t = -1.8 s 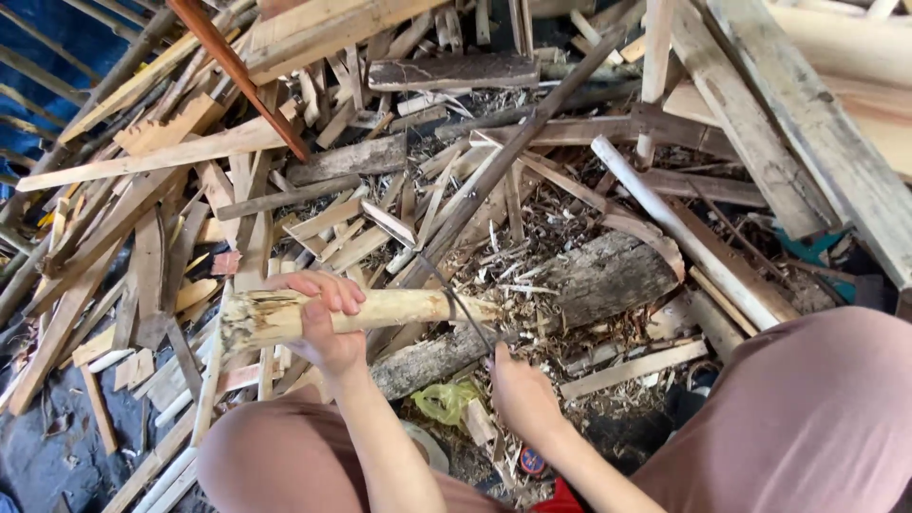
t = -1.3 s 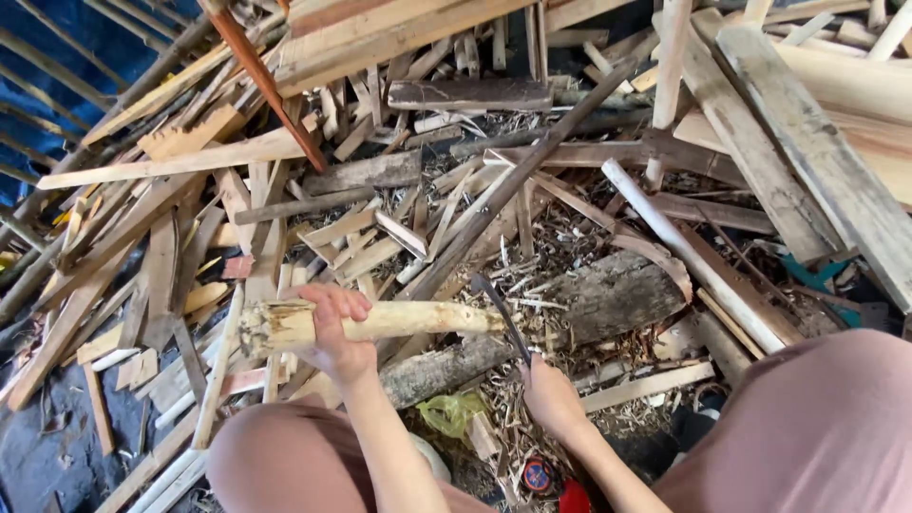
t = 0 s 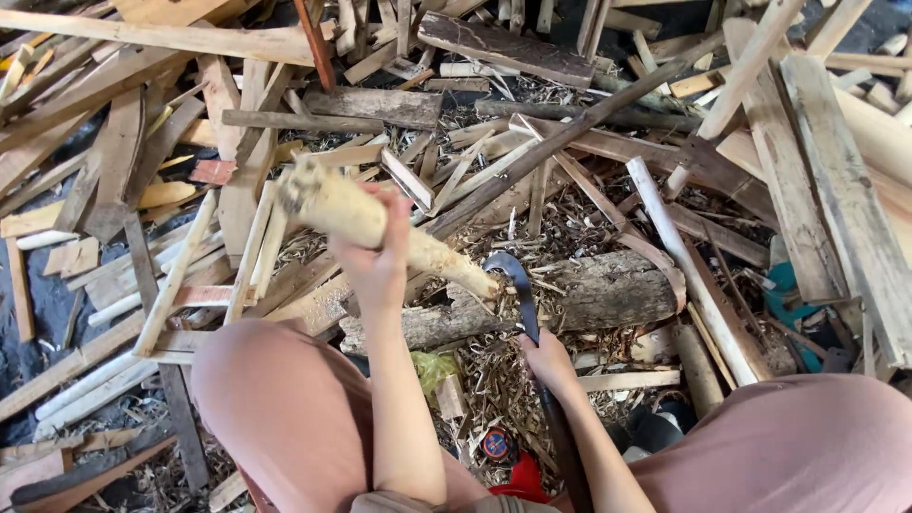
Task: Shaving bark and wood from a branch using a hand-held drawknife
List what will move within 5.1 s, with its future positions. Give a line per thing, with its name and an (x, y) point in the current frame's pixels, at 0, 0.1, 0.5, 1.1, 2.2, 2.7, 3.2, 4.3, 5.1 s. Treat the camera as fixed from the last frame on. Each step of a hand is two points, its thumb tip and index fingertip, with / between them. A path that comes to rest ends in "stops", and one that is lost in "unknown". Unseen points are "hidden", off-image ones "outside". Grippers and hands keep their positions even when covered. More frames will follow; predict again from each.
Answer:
pale peeled branch: (392, 237) (385, 230) (357, 278) (422, 281) (439, 275) (466, 271) (360, 268) (317, 239) (339, 234)
hooked knife with long dark handle: (539, 356) (539, 362) (526, 405) (526, 405) (526, 405) (526, 405) (526, 405) (490, 394) (600, 401)
left hand: (404, 196)/(384, 184) (407, 205)/(386, 190) (223, 298)/(278, 271) (287, 275)/(320, 242) (313, 253)/(350, 244) (332, 245)/(366, 244) (271, 265)/(303, 263) (318, 212)/(308, 214) (338, 196)/(343, 204)
right hand: (523, 337)/(524, 349) (524, 334)/(544, 329) (649, 287)/(601, 265) (620, 310)/(604, 314) (666, 294)/(651, 295) (570, 314)/(568, 299) (634, 325)/(696, 306) (499, 396)/(505, 396) (599, 429)/(602, 415)

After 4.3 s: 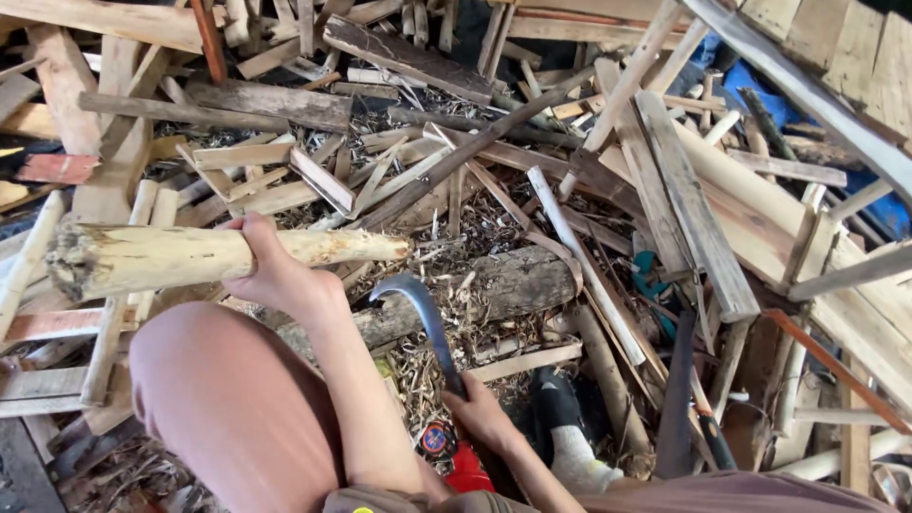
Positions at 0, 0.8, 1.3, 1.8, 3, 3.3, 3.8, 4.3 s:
pale peeled branch: (256, 251) (287, 243) (398, 205) (445, 189) (507, 148) (479, 149) (470, 145) (470, 156)
hooked knife with long dark handle: (456, 388) (550, 371) (542, 362) (572, 329) (593, 305) (601, 299) (651, 244) (595, 282)
left hand: (255, 220)/(243, 224) (285, 200)/(288, 210) (424, 181)/(415, 188) (464, 160)/(443, 151) (516, 143)/(473, 105) (491, 145)/(431, 112) (490, 138)/(430, 105) (490, 155)/(440, 120)
right hand: (445, 396)/(450, 395) (539, 404)/(538, 391) (532, 412)/(543, 365) (549, 384)/(570, 331) (546, 361)/(551, 326) (550, 355)/(552, 320) (594, 316)/(622, 275) (568, 341)/(581, 306)

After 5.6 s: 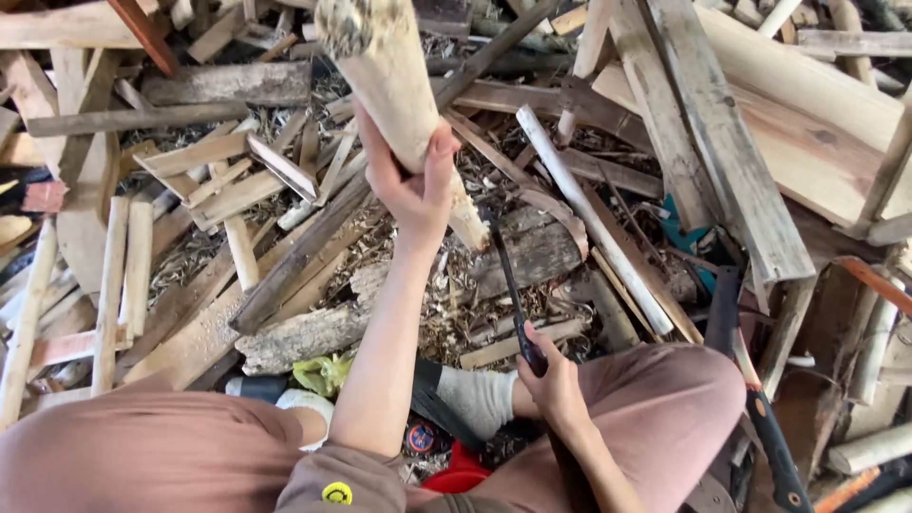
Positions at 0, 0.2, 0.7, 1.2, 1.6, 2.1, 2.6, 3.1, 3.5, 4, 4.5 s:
pale peeled branch: (418, 140) (413, 137) (400, 137) (395, 132) (420, 137) (428, 134) (436, 133) (437, 131) (419, 130) (389, 120) (408, 120)
hooked knife with long dark handle: (524, 335) (540, 314) (544, 324) (532, 343) (525, 347) (525, 341) (529, 336) (569, 314) (531, 335) (527, 333) (563, 315)
left hand: (446, 135)/(366, 93) (443, 134)/(354, 96) (426, 131)/(334, 95) (424, 123)/(335, 87) (454, 131)/(373, 88) (457, 127)/(378, 87) (463, 122)/(385, 83) (463, 118)/(383, 81) (446, 122)/(361, 91) (403, 92)/(320, 77) (429, 100)/(351, 72)
right hand: (521, 365)/(529, 333) (532, 337)/(543, 293) (532, 347)/(546, 305) (530, 375)/(540, 342) (521, 377)/(531, 354) (522, 373)/(527, 348) (528, 366)/(534, 330) (552, 350)/(580, 302) (526, 362)/(531, 322) (524, 362)/(531, 328) (550, 351)/(567, 307)

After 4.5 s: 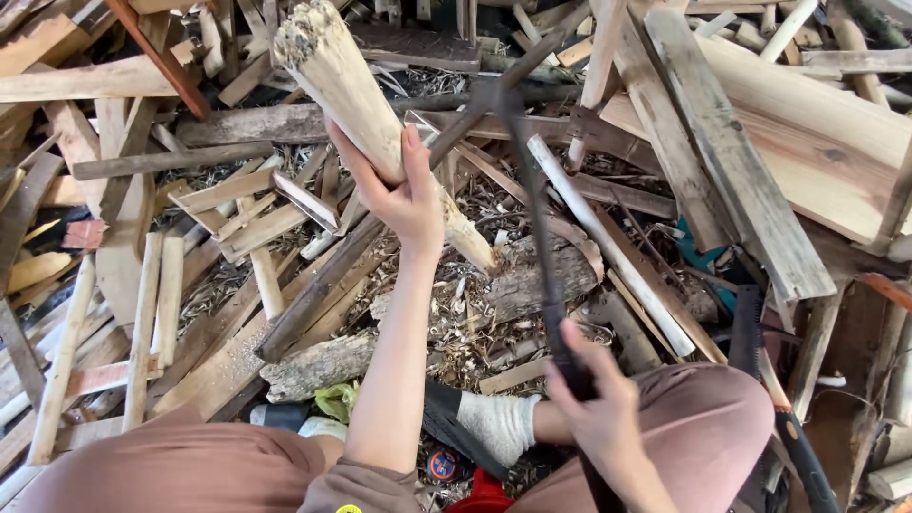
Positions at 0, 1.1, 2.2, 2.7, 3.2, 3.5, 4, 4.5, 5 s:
pale peeled branch: (393, 157) (341, 178) (363, 159) (377, 155) (373, 172) (348, 192) (349, 208) (388, 181) (412, 169)
hooked knife with long dark handle: (560, 335) (531, 346) (534, 347) (532, 348) (533, 360) (558, 348) (531, 362) (532, 359) (554, 336)
left hand: (413, 136)/(335, 117) (337, 153)/(258, 153) (387, 141)/(303, 123) (402, 142)/(325, 121) (393, 155)/(313, 140) (353, 172)/(284, 156) (346, 197)/(334, 163) (400, 180)/(398, 152) (428, 169)/(421, 137)
right hand: (550, 372)/(563, 327) (529, 376)/(532, 336) (532, 380)/(539, 344) (524, 380)/(534, 333) (530, 384)/(532, 353) (548, 370)/(563, 329) (528, 389)/(532, 360) (528, 386)/(535, 354) (543, 375)/(560, 326)

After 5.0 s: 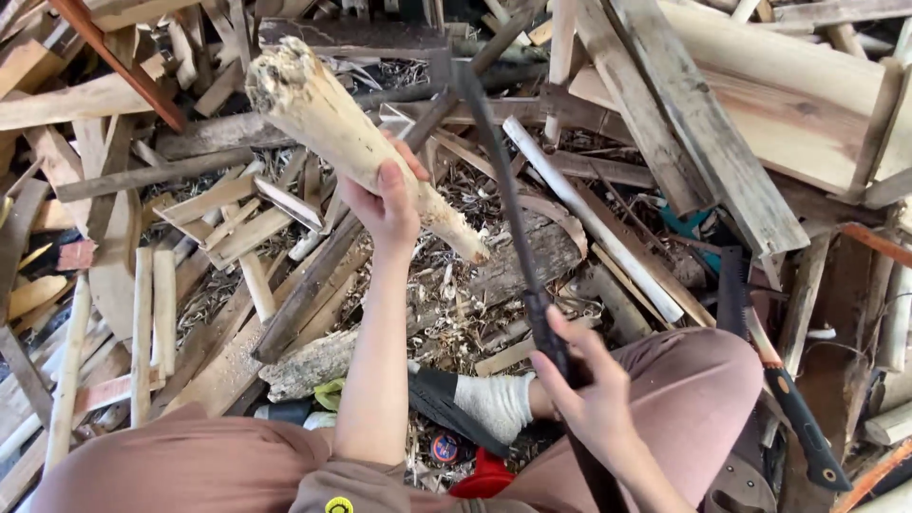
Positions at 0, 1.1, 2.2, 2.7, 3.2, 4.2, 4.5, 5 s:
pale peeled branch: (379, 165) (341, 171) (381, 163) (375, 176) (311, 207) (329, 213) (341, 205) (344, 197)
hooked knife with long dark handle: (543, 322) (539, 324) (520, 352) (520, 338) (527, 340) (517, 345) (517, 350) (526, 339)
left hand: (393, 163)/(388, 132) (336, 161)/(335, 133) (402, 169)/(375, 125) (386, 182)/(382, 142) (255, 205)/(267, 163) (327, 192)/(328, 185) (354, 182)/(342, 175) (358, 173)/(346, 162)
right hand: (535, 363)/(549, 312) (536, 355)/(545, 318) (520, 379)/(522, 345) (516, 367)/(519, 332) (527, 345)/(525, 324) (515, 374)/(530, 370) (510, 372)/(525, 384) (518, 355)/(529, 373)

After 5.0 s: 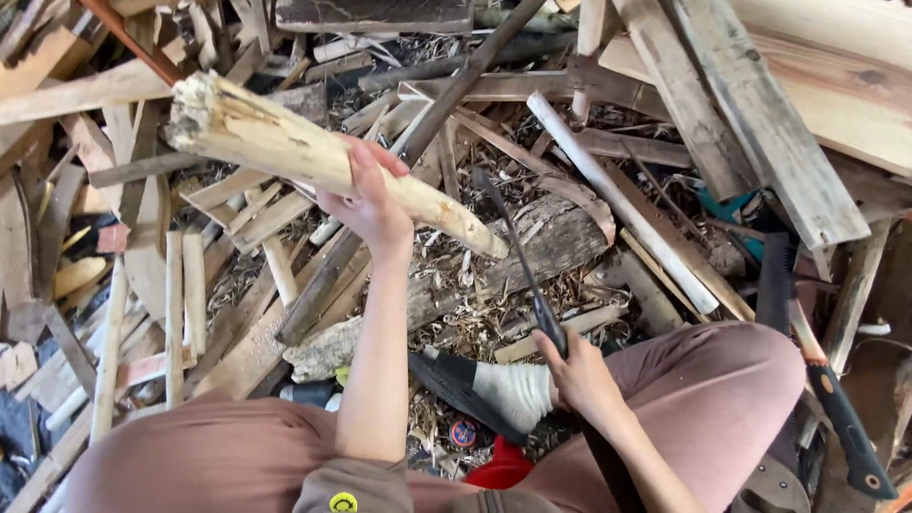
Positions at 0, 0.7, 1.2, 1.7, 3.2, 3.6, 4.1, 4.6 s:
pale peeled branch: (353, 171) (380, 127) (335, 137) (367, 127) (421, 106) (397, 128) (338, 181) (319, 208)
hooked knife with long dark handle: (547, 321) (579, 295) (581, 286) (559, 304) (551, 315) (551, 311) (536, 303) (492, 322)
left hand: (367, 145)/(356, 134) (406, 98)/(358, 76) (323, 94)/(288, 94) (386, 73)/(337, 65) (465, 82)/(391, 47) (442, 123)/(430, 122) (251, 127)/(275, 146) (201, 171)/(213, 172)
right hand: (537, 336)/(549, 355) (565, 315)/(578, 332) (565, 308)/(576, 320) (547, 328)/(563, 341) (549, 339)/(561, 353) (548, 331)/(557, 348) (528, 303)/(540, 299) (485, 329)/(491, 294)

